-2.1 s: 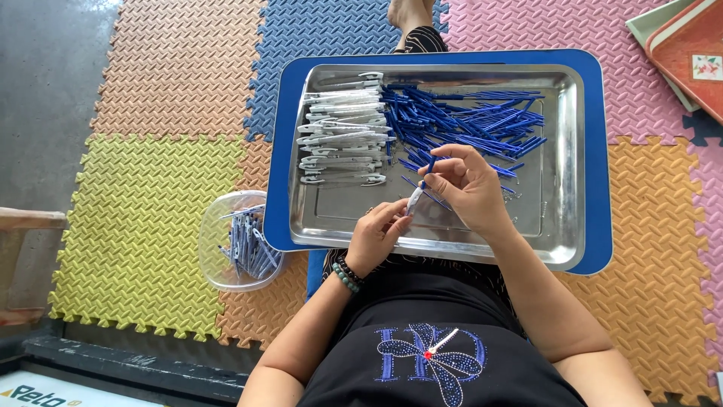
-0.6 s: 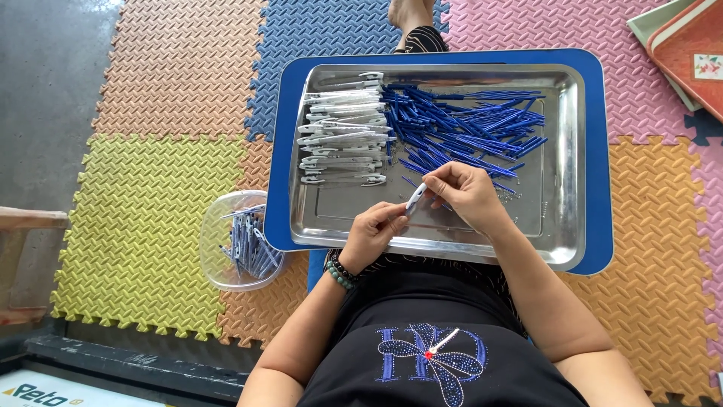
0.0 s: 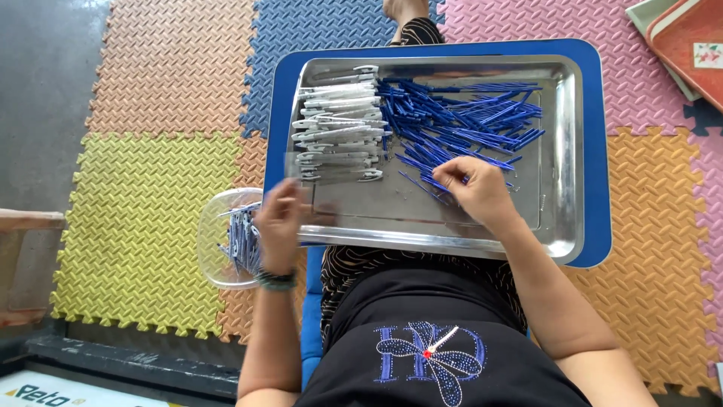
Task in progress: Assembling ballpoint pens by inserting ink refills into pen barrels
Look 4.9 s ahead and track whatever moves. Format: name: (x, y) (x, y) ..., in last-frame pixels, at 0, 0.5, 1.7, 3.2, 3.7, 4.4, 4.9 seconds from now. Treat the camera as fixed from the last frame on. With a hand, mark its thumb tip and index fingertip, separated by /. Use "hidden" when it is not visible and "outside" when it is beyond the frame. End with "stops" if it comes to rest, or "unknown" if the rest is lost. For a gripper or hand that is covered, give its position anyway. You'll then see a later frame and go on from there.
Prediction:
white and clear pen barrel: (349, 175) (349, 175) (361, 189) (391, 196) (410, 207) stops
blue ink refill: hidden hidden (420, 194) (404, 194) (450, 158) (414, 184) hidden
left hand: (299, 197)/(298, 180) (260, 206)/(254, 190) (364, 197)/(362, 185) (391, 199)/(395, 187) (413, 212)/(416, 199) (408, 210)/(412, 197) (407, 207)/(411, 195)
right hand: (433, 176)/(434, 176) (405, 197)/(413, 199) (425, 194)/(424, 186) (409, 191)/(415, 192) (464, 143)/(462, 145) (419, 185)/(417, 180) (461, 152)/(463, 151)

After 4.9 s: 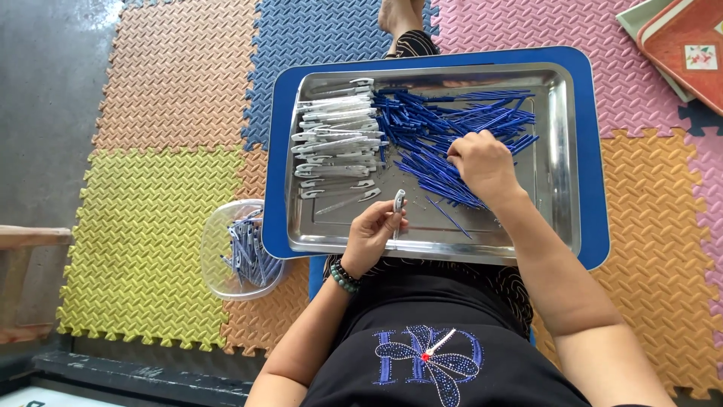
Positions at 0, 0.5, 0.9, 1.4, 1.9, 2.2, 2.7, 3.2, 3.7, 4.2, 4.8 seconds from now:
short blue pen plunger: hidden hidden hidden (416, 191) (425, 183) (438, 180) (436, 179) (425, 188) hidden hidden hidden
right hand: (452, 158)/(455, 156) (459, 177)/(462, 169) (467, 177)/(471, 177) (426, 189)/(426, 189) (430, 182)/(433, 178) (438, 177)/(439, 176) (425, 183)/(429, 174) (434, 181)/(431, 178) (427, 191)/(423, 193) (430, 194)/(426, 197) (431, 195)/(435, 199)

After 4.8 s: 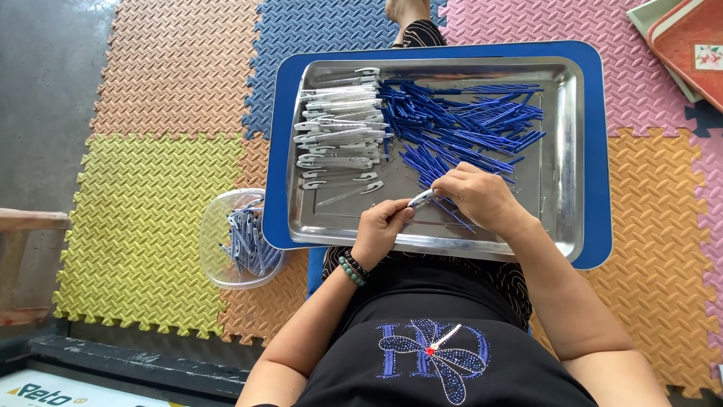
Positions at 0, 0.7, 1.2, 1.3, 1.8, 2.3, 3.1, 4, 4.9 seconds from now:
white and clear pen barrel: (415, 202) (221, 212) hidden hidden hidden hidden hidden hidden hidden
white and clear pen barrel: (351, 194) (351, 194) (361, 193) (362, 196) (409, 202) (409, 202) (407, 200) (409, 204) (393, 198)
blue ink refill: hidden hidden hidden hidden hidden hidden hidden (453, 165) (393, 209)
left hand: (411, 210)/(415, 203) (224, 215)/(220, 210) (356, 200)/(356, 189) (355, 199)/(357, 185) (399, 211)/(404, 200) (401, 213)/(405, 202) (399, 211)/(404, 200) (401, 213)/(407, 202) (390, 204)/(398, 193)
right hand: (436, 189)/(440, 194) (441, 209)/(447, 203) (426, 203)/(430, 202) (428, 205)/(431, 201) (427, 178)/(428, 167) (428, 181)/(430, 172) (435, 183)/(437, 185) (460, 163)/(471, 138) (451, 170)/(454, 168)

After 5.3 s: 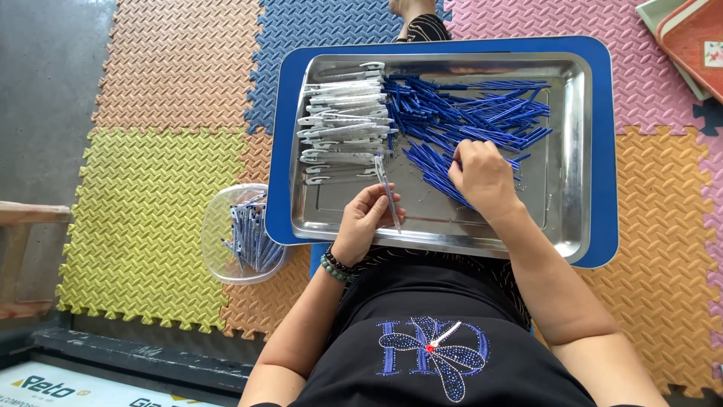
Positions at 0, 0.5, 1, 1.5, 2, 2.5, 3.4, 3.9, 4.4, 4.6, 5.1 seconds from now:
white and clear pen barrel: (387, 193) (411, 202) (390, 216) (380, 221) (403, 206) (410, 206) (409, 203) (415, 203) (414, 202) (415, 202) (389, 195)
blue ink refill: (391, 205) (412, 202) (509, 134) (485, 150) (474, 153) (436, 182) (426, 179) (431, 184) hidden hidden hidden
left hand: (384, 196)/(392, 183) (406, 210)/(411, 200) (391, 210)/(392, 191) (379, 212)/(382, 200) (398, 210)/(403, 199) (402, 212)/(409, 200) (402, 210)/(410, 199) (404, 213)/(412, 203) (402, 213)/(409, 202) (402, 211)/(410, 203) (379, 205)/(388, 194)
right hand: (456, 164)/(459, 159) (420, 168)/(423, 169) (547, 106)/(543, 117) (517, 119)/(516, 130) (512, 120)/(507, 128) (441, 167)/(448, 171) (438, 172)/(434, 147) (444, 167)/(443, 159) (436, 176)/(436, 177) (436, 177)/(434, 175) (433, 174)/(429, 171)

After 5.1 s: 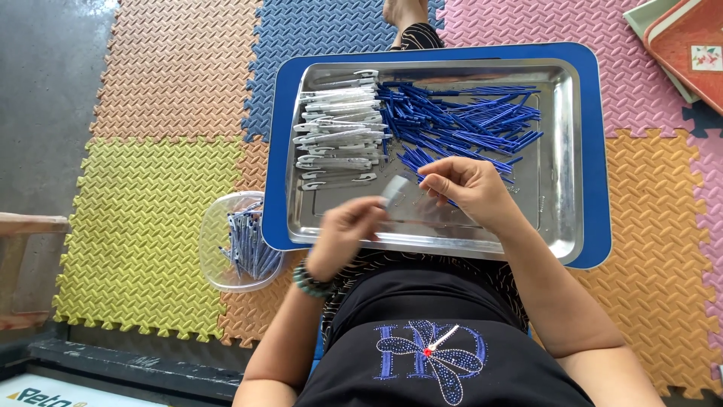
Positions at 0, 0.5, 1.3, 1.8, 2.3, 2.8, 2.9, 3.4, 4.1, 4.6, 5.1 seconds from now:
white and clear pen barrel: (384, 200) (234, 234) hidden hidden hidden hidden hidden hidden hidden hidden hidden
white and clear pen barrel: (336, 185) (336, 185) (342, 190) (343, 198) (342, 192) (347, 203) (344, 203) (398, 225) (403, 227) (405, 227) (406, 222)
left hand: (375, 210)/(384, 199) (240, 240)/(231, 234) (332, 203)/(331, 189) (337, 212)/(333, 199) (335, 206)/(329, 201) (344, 211)/(331, 206) (349, 209)/(337, 205) (410, 221)/(411, 211) (414, 225)/(412, 222) (412, 224)/(416, 214) (408, 222)/(409, 201)
right hand: (427, 179)/(423, 176) (418, 200)/(426, 198) (439, 213)/(434, 206) (440, 212)/(433, 205) (440, 212)/(433, 205) (444, 187)/(441, 174) (437, 191)/(429, 183) (408, 215)/(401, 209) (411, 219)/(403, 211) (417, 224)/(409, 217) (418, 222)/(413, 215)

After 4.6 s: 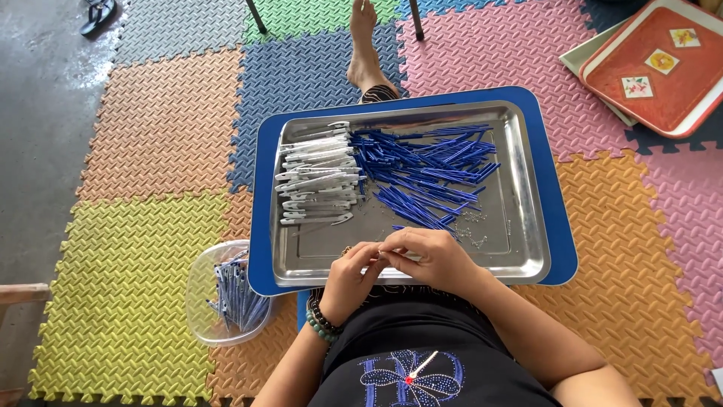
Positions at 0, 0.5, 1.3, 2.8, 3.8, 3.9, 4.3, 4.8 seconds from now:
white and clear pen barrel: (376, 260) (377, 256) (380, 247) (394, 242) stops
left hand: (386, 258)/(389, 248) (383, 257)/(381, 237) (382, 254)/(381, 234) (389, 259)/(392, 241) stops
right hand: (389, 257)/(380, 251) (389, 255)/(383, 249) (397, 229)/(387, 219) (401, 212)/(405, 186) (446, 198)/(448, 198) (446, 199)/(447, 197) (445, 201)/(448, 200) (418, 206)/(417, 178)

